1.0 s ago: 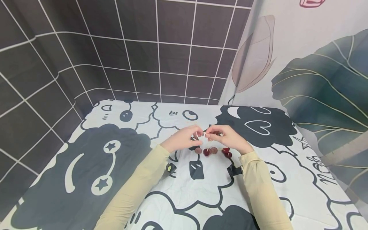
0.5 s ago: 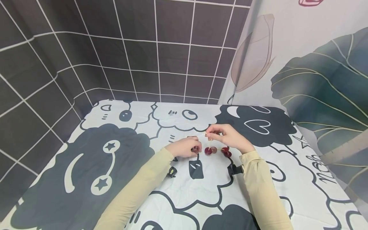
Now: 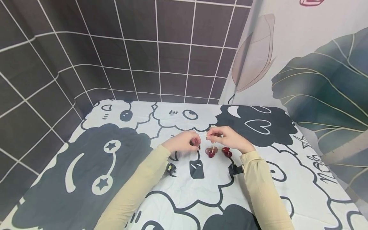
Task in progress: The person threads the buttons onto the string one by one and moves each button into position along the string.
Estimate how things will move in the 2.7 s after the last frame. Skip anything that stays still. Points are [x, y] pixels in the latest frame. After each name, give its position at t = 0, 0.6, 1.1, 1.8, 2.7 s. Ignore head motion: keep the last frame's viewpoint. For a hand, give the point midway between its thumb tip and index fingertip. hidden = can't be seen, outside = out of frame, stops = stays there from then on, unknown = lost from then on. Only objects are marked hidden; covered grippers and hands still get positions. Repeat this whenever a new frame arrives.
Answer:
pinkish-brown round button: [195, 141] [200, 136] [202, 136] [203, 135] [205, 136]
left hand: [201, 148] [204, 137] stops

